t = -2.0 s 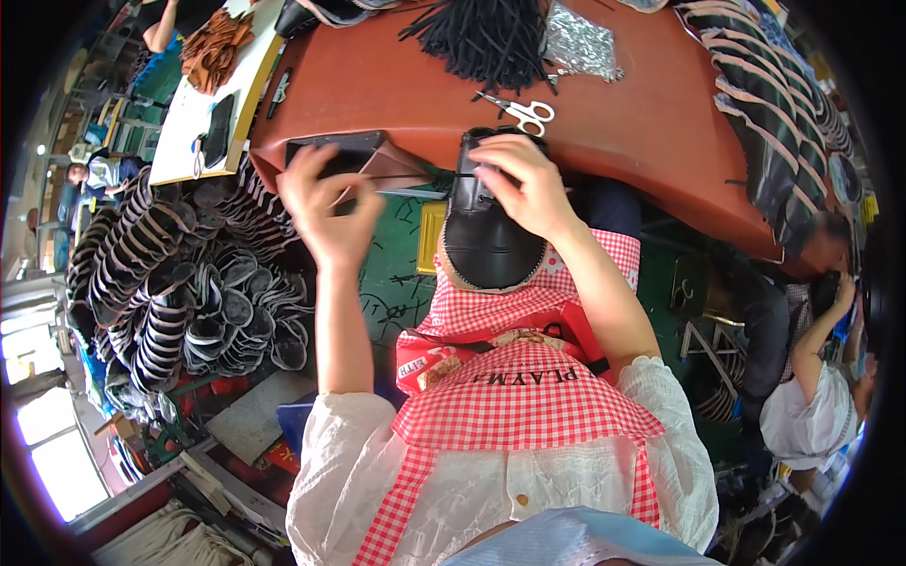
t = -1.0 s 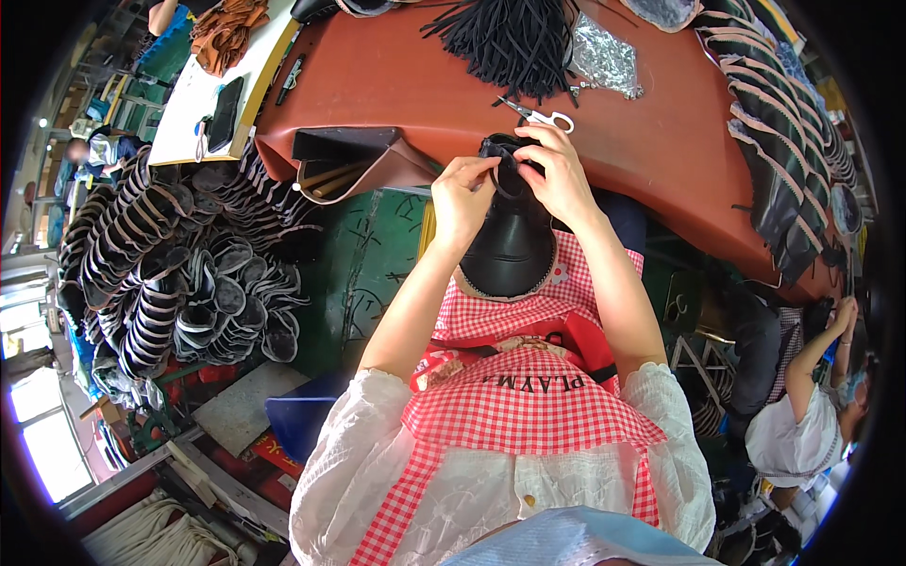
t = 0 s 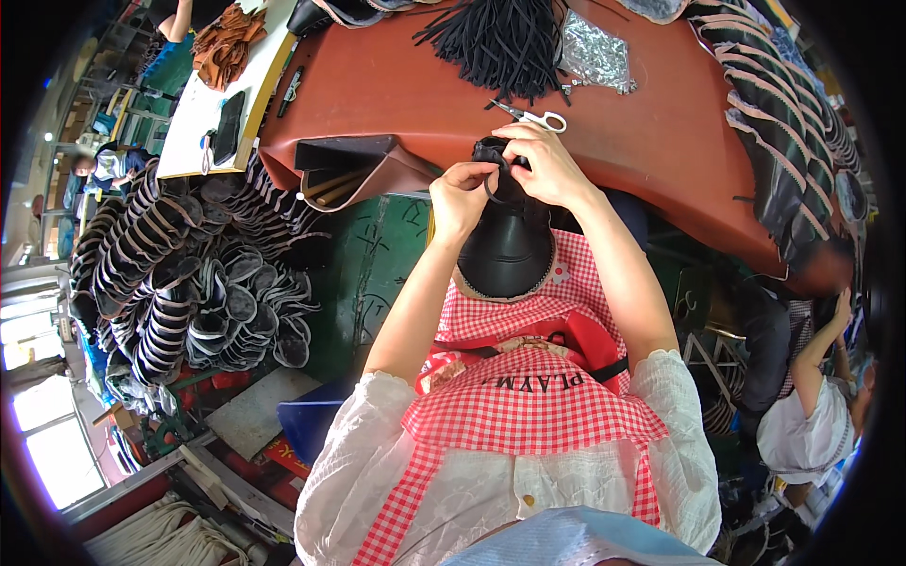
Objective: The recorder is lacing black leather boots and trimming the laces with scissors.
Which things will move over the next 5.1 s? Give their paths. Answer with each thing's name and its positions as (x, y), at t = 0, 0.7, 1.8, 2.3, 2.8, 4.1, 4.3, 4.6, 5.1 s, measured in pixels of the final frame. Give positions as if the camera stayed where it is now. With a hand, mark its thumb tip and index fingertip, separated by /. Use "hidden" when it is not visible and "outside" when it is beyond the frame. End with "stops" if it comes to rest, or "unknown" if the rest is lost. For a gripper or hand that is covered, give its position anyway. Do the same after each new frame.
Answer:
black shoelace: (498, 184) (513, 189) (528, 182) (500, 208) (503, 197) (514, 197) stops
left hand: (494, 175)/(490, 167) (506, 170)/(516, 157) (522, 200)/(529, 186) (472, 231)/(475, 220) (485, 200)/(490, 182) (508, 181)/(519, 165) (509, 167)/(512, 158) (509, 163)/(506, 152) (524, 160)/(521, 150)
right hand: (516, 170)/(514, 163) (547, 178)/(545, 167) (525, 147)/(522, 139) (523, 168)/(523, 163) (517, 169)/(512, 163) (535, 177)/(533, 155) (530, 167)/(529, 149) (528, 178)/(524, 156) (547, 182)/(549, 165)

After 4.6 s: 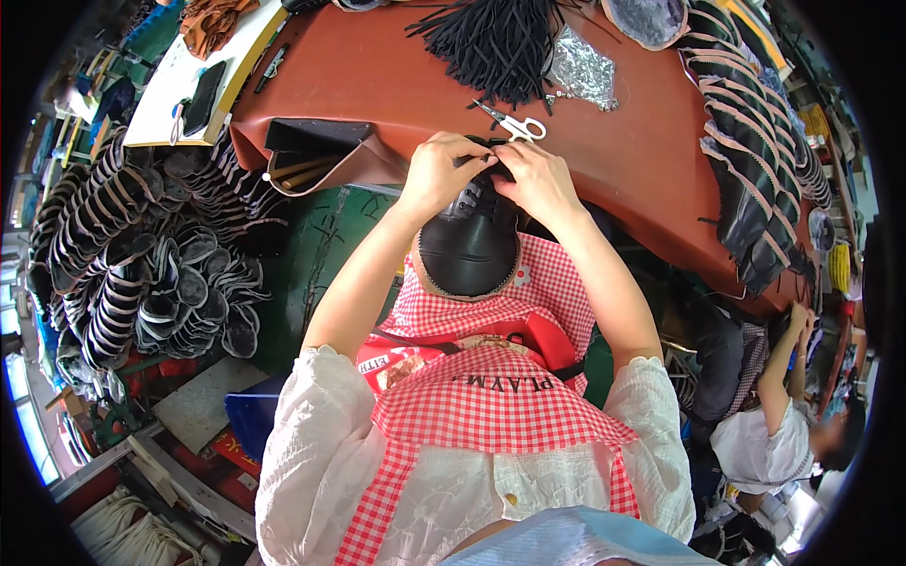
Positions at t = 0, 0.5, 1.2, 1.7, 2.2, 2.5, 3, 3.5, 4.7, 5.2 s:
black leather boot: (471, 232) (472, 233) (469, 237) (467, 237) (471, 238) (473, 234) (474, 239) (467, 226) (436, 267) (437, 268)
white-handled scissors: (511, 125) (511, 125) (511, 125) (511, 125) (511, 125) (511, 125) (511, 125) (511, 125) (459, 218) (455, 225)
black shoelace: (478, 194) (483, 194) (498, 207) (501, 214) (503, 215) (502, 206) (500, 207) (473, 196) (404, 250) (404, 255)
left hand: (486, 163)/(484, 152) (502, 162)/(499, 152) (511, 178)/(512, 171) (505, 189)/(502, 187) (510, 192)/(506, 189) (511, 187)/(509, 182) (514, 179)/(515, 176) (516, 173)/(490, 164) (394, 214)/(394, 221) (399, 221)/(398, 224)
right hand: (502, 180)/(501, 158) (520, 185)/(524, 170) (511, 203)/(513, 199) (514, 208)/(516, 199) (513, 208)/(515, 200) (531, 201)/(533, 196) (522, 195)/(530, 199) (546, 178)/(548, 175) (485, 236)/(469, 212) (476, 243)/(459, 225)

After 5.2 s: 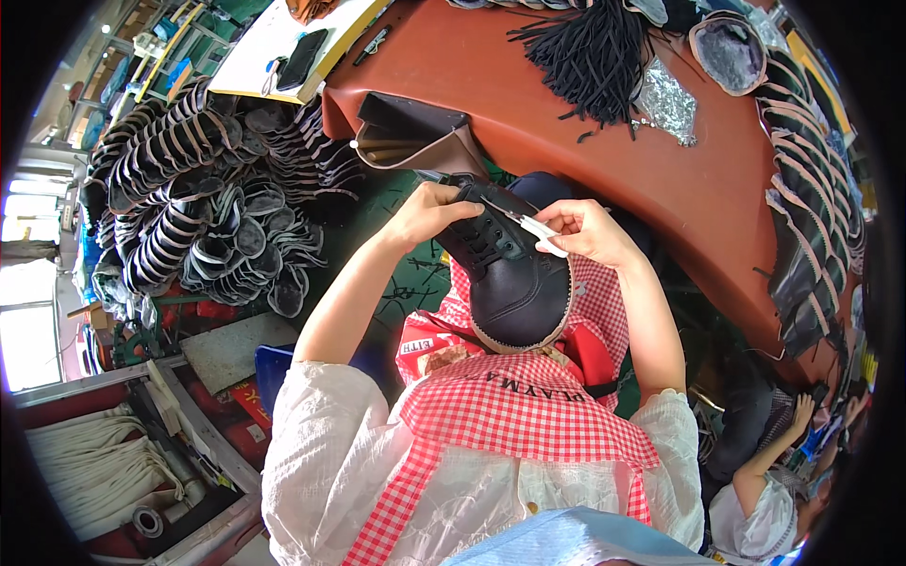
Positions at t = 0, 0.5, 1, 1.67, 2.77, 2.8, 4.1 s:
black leather boot: (504, 263) (503, 265) (493, 115) (469, 70) (499, 79) (500, 77) (584, 194)
white-handled scissors: (529, 225) (533, 231) (659, 220) (538, 237) (599, 145) (601, 147) (606, 127)
black shoelace: (476, 243) (476, 248) (449, 131) (455, 128) (468, 125) (468, 122) (558, 185)
left hand: (478, 211)/(474, 214) (480, 213)/(474, 220) (426, 147)/(445, 142) (500, 160)/(479, 121) (497, 163)/(478, 134) (494, 162)/(475, 133) (542, 152)/(531, 162)
right hand: (546, 247)/(533, 226) (546, 248)/(534, 235) (654, 241)/(641, 217) (537, 268)/(546, 240) (620, 158)/(625, 150) (626, 156)/(630, 151) (616, 146)/(607, 134)

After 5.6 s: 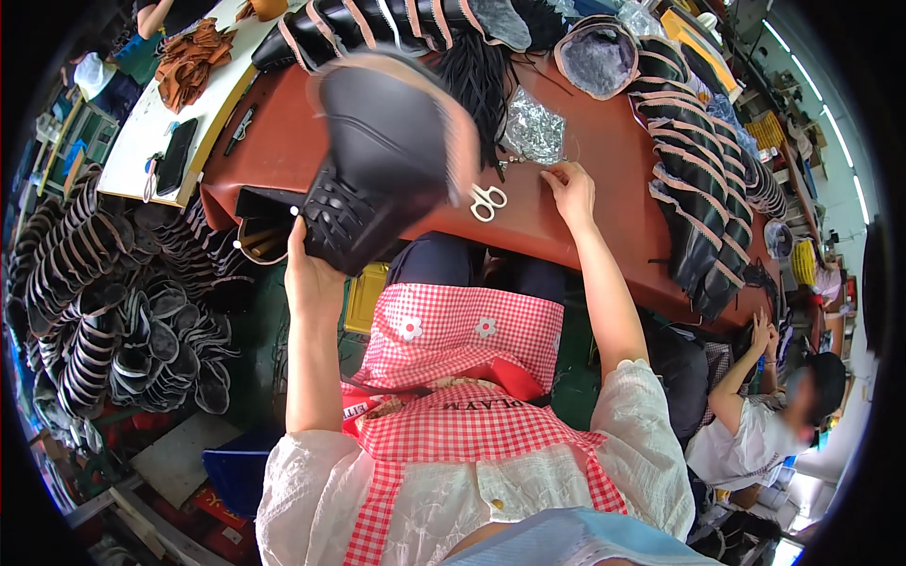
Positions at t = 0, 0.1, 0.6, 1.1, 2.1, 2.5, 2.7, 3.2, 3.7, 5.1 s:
black leather boot: (379, 158) (347, 150) (374, 131) (368, 135) (380, 188) (372, 178) (376, 174) (358, 161) (393, 183) (512, 11)
black shoelace: (330, 207) (319, 205) (366, 191) (379, 213) (400, 245) (395, 246) (395, 246) (384, 247) (399, 263) hidden
small metal lace cap: (294, 211) (286, 218) (327, 220) (346, 257) (369, 296) (362, 299) (362, 299) (347, 302) (365, 312) hidden
small metal lace cap: hidden (546, 167) (502, 200) (438, 240) (429, 240) (427, 242) (429, 241) (428, 253) (437, 258) hidden
left hand: (300, 220)/(324, 202) (290, 223)/(317, 199) (386, 232)/(373, 198) (422, 246)/(391, 218) (421, 254)/(391, 228) (424, 256)/(390, 234) (425, 256)/(391, 234) (422, 262)/(391, 237) (434, 270)/(401, 240) (412, 144)/(401, 124)
right hand: (545, 173)/(552, 172) (547, 169)/(554, 168) (509, 199)/(500, 194) (444, 243)/(438, 235) (432, 245)/(430, 241) (432, 248)/(429, 243) (433, 252)/(430, 245) (435, 262)/(429, 255) (440, 266)/(437, 261) (494, 28)/(509, 28)

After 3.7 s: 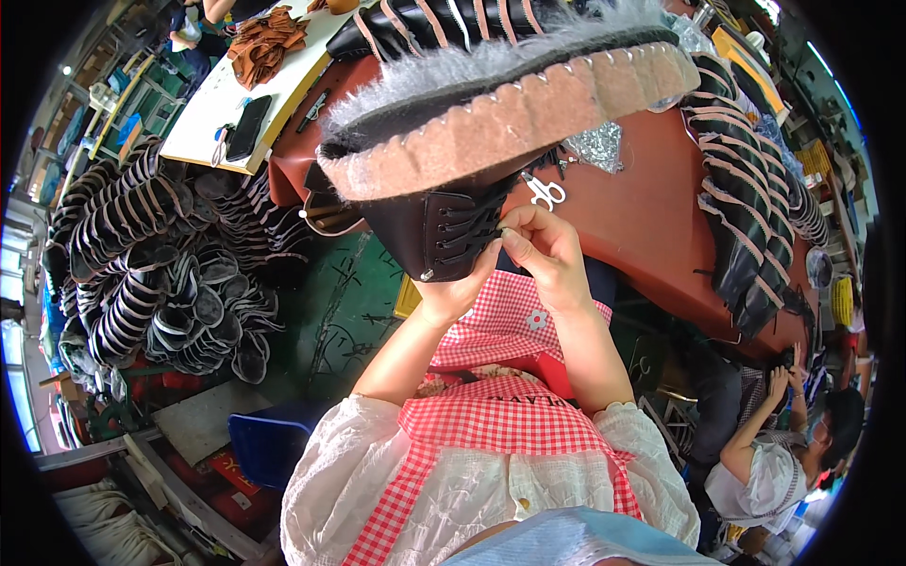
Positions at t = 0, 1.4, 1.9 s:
black leather boot: (467, 158) (573, 22) (576, 29)
left hand: (497, 244)/(470, 211) (479, 138)/(470, 119) (474, 145)/(464, 132)
right hand: (503, 237)/(500, 233) (556, 37)/(570, 38) (673, 73)/(689, 71)

